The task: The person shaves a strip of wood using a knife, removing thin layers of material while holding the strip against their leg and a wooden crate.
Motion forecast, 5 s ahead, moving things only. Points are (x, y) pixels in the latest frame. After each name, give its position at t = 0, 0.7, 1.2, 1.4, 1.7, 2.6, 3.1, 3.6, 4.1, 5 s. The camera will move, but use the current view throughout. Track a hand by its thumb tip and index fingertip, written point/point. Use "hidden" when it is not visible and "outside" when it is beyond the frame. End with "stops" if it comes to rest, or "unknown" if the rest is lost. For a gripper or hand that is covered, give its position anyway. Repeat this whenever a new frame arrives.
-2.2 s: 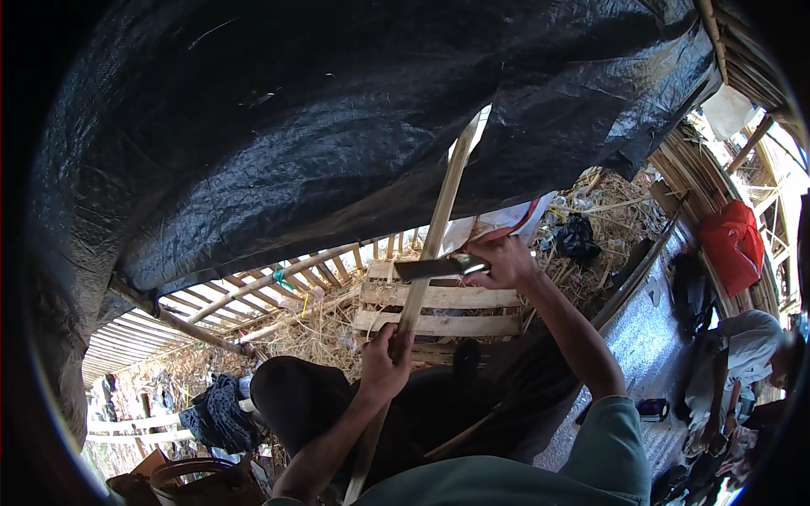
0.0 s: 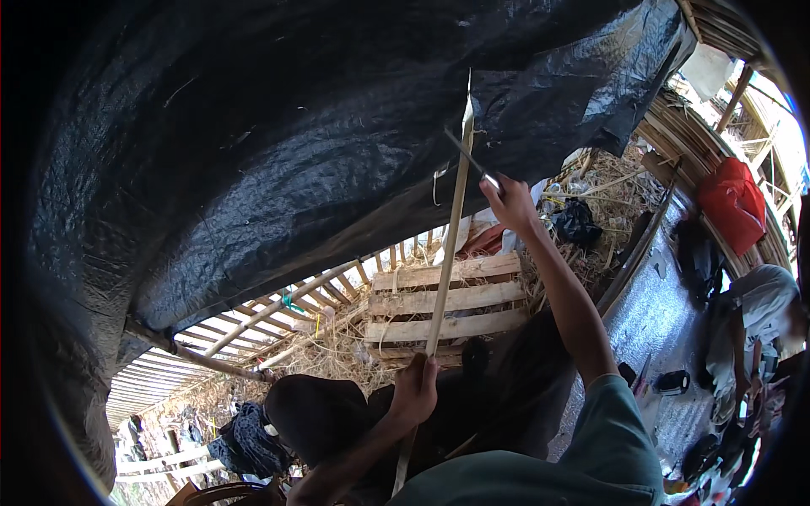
long pale wood strip: (443, 288) (450, 284) (437, 286) (422, 293) (417, 296) (406, 288) (403, 287) (419, 281) (425, 281) (437, 283)
knife with metal handle: (487, 177) (504, 162) (473, 223) (445, 262) (435, 280) (431, 297) (444, 224) (463, 187) (479, 162) (493, 209)
left hand: (433, 356)/(430, 366) (431, 375)/(432, 387) (415, 351)/(428, 378) (404, 336)/(427, 358) (402, 331)/(423, 349) (403, 335)/(398, 342) (404, 338)/(401, 345) (417, 344)/(412, 350) (420, 350)/(413, 352) (430, 353)/(428, 360)
right hand: (482, 178)/(492, 180) (494, 181)/(511, 177) (472, 233)/(479, 220) (453, 275)/(465, 250) (445, 285)/(457, 257) (431, 298)/(448, 267) (439, 246)/(459, 233) (460, 201)/(479, 206) (474, 169)/(491, 184) (488, 203)/(513, 225)

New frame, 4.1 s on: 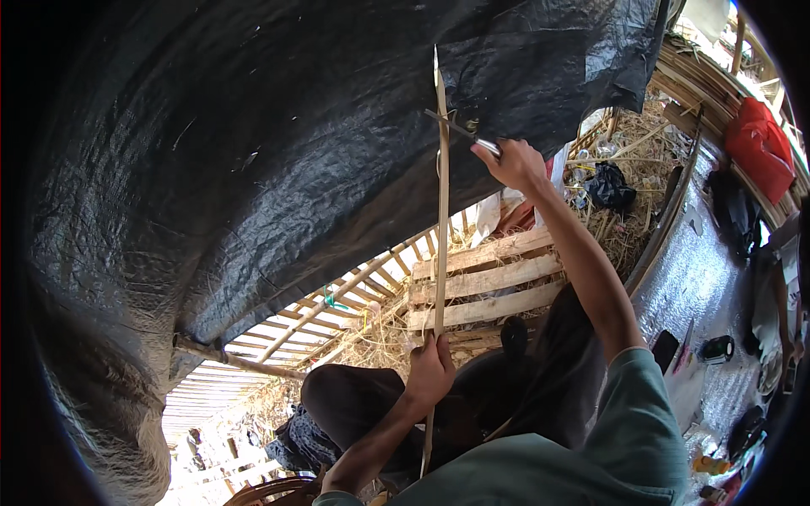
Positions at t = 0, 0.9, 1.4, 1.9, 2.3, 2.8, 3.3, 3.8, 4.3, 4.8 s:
long pale wood strip: (442, 266) (452, 266) (439, 270) (434, 270) (432, 276) (429, 286) (421, 282) (420, 295) (416, 309) (406, 308)
knife with metal handle: (478, 142) (505, 185) (514, 179) (457, 234) (454, 235) (456, 212) (443, 220) (424, 243) (425, 243) (417, 279)
left hand: (444, 334)/(439, 337) (452, 336)/(453, 343) (441, 319)/(441, 331) (437, 322)/(434, 327) (433, 324)/(434, 323) (426, 329)/(423, 310) (420, 336)/(423, 333) (425, 367)/(428, 363) (416, 386)/(429, 390) (408, 331)/(419, 342)
right hand: (473, 149)/(496, 161) (498, 180)/(529, 199) (511, 171)/(516, 198) (459, 240)/(472, 227) (458, 247)/(472, 229) (444, 217)/(449, 221) (421, 238)/(436, 235) (417, 258)/(435, 243) (420, 256)/(435, 244) (419, 293)/(439, 273)

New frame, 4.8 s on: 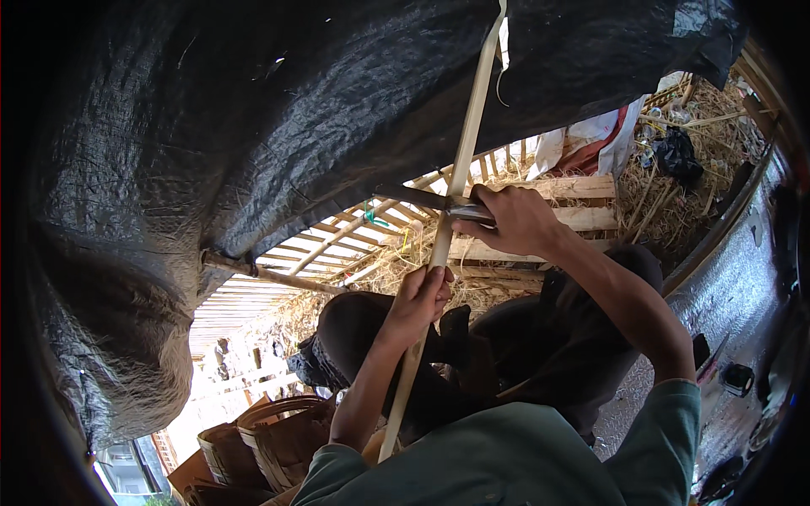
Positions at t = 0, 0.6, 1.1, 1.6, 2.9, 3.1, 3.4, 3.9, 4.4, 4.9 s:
long pale wood strip: (443, 238) (467, 228) (468, 243) (458, 243) (448, 239) (454, 233) (455, 228) (454, 223) stops
knife with metal handle: (461, 207) (478, 186) (481, 194) (475, 158) (503, 204) (481, 248) (487, 233) (490, 230) (502, 188) (485, 207)
left hand: (441, 264)/(450, 279) (467, 252)/(476, 259) (468, 258)/(474, 258) (461, 299)/(458, 300) (445, 253)/(464, 272) (447, 257)/(462, 272) (449, 259)/(459, 270) (448, 253)/(455, 267) stops
right hand: (460, 224)/(487, 204) (476, 202)/(503, 187) (468, 215)/(501, 200) (466, 171)/(488, 182) (502, 215)/(517, 201) (483, 264)/(496, 228) (487, 249)/(501, 217) (491, 252)/(506, 222) (496, 200)/(522, 189) (481, 221)/(502, 204)

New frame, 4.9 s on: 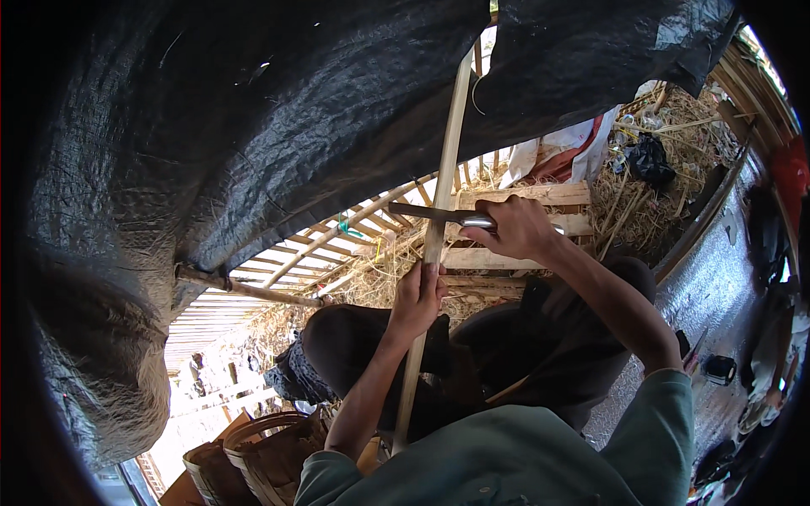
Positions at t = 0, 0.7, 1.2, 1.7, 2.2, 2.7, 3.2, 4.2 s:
long pale wood strip: (434, 235) (431, 242) (434, 237) (436, 234) (433, 236) (435, 237) (436, 239) (440, 253)
knife with metal handle: (468, 219) (466, 207) (464, 236) (494, 155) (468, 211) (471, 216) (493, 160) (478, 193)
left hand: (432, 263)/(441, 274) (431, 262)/(438, 270) (432, 267)/(437, 275) (431, 268)/(439, 281) (429, 274)/(435, 282) (430, 277)/(438, 285) (423, 268)/(440, 285) (430, 324)/(437, 334)
right hand: (465, 234)/(485, 216) (460, 225)/(481, 202) (461, 236)/(472, 205) (481, 169)/(502, 159) (466, 219)/(489, 199) (471, 225)/(487, 198) (486, 172)/(511, 165) (467, 207)/(485, 179)

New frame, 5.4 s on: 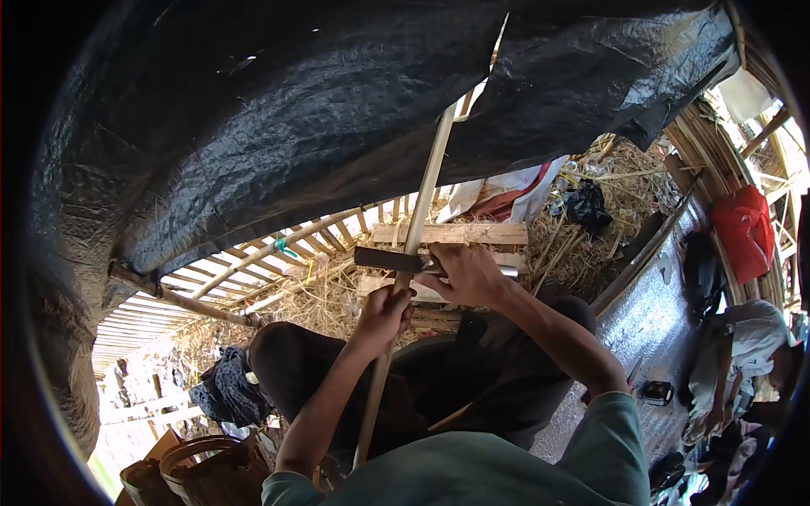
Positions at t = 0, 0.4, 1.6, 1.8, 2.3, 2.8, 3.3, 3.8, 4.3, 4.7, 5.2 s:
knife with metal handle: (430, 266) (443, 238) (444, 248) (436, 284) (457, 232) (447, 245) (427, 293) (436, 246) (451, 195) (417, 277) (422, 271)
left hand: (410, 288)/(411, 299) (412, 293)/(412, 302) (405, 290)/(413, 310) (395, 286)/(406, 303) (401, 288)/(410, 300) (404, 297)/(407, 302) (399, 295)/(402, 300) (390, 294)/(398, 311) (388, 293)/(399, 312) (388, 283)/(401, 311) (387, 277)/(401, 308)
right hand: (425, 271)/(443, 251) (432, 250)/(454, 236) (445, 258)/(449, 240) (435, 281)/(441, 265) (443, 247)/(452, 237) (436, 250)/(447, 236) (422, 294)/(430, 271) (423, 255)/(438, 247) (441, 201)/(461, 210) (406, 286)/(430, 266) (413, 285)/(435, 261)

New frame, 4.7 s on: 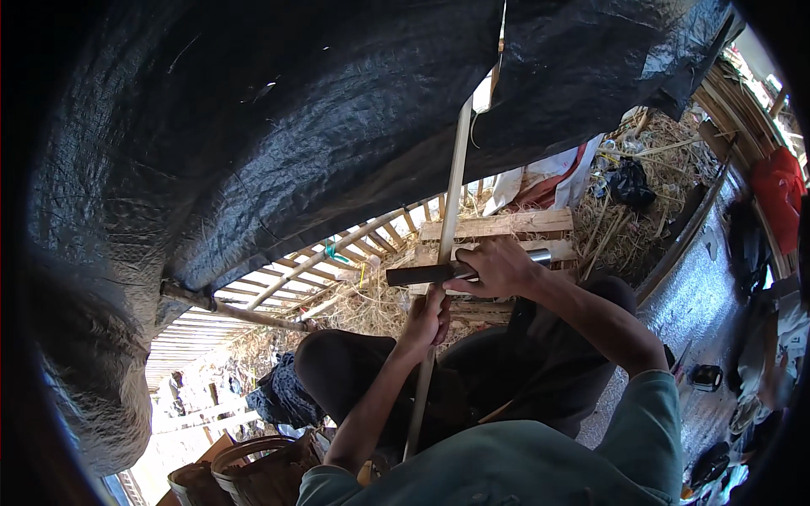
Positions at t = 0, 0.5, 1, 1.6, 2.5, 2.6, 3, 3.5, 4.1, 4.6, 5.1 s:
knife with metal handle: (461, 269) (466, 263) (464, 267) (464, 271) (482, 226) (472, 258) (475, 232) (461, 277) (466, 258) (464, 247) (470, 226)
left hand: (433, 278)/(448, 304) (431, 272)/(448, 301) (431, 274)/(446, 300) (438, 283)/(443, 308) (435, 273)/(442, 295) (434, 274)/(439, 294) (443, 280)/(443, 298) (439, 292)/(439, 300) (436, 287)/(435, 300) (432, 278)/(430, 287) (436, 285)/(436, 297)
right hand: (451, 279)/(473, 258) (458, 278)/(478, 253) (457, 281)/(476, 255) (457, 288)/(476, 259) (468, 240)/(494, 232) (464, 262)/(488, 248) (471, 243)/(493, 232) (455, 292)/(476, 270) (458, 266)/(480, 249) (453, 262)/(479, 244) (454, 237)/(483, 233)

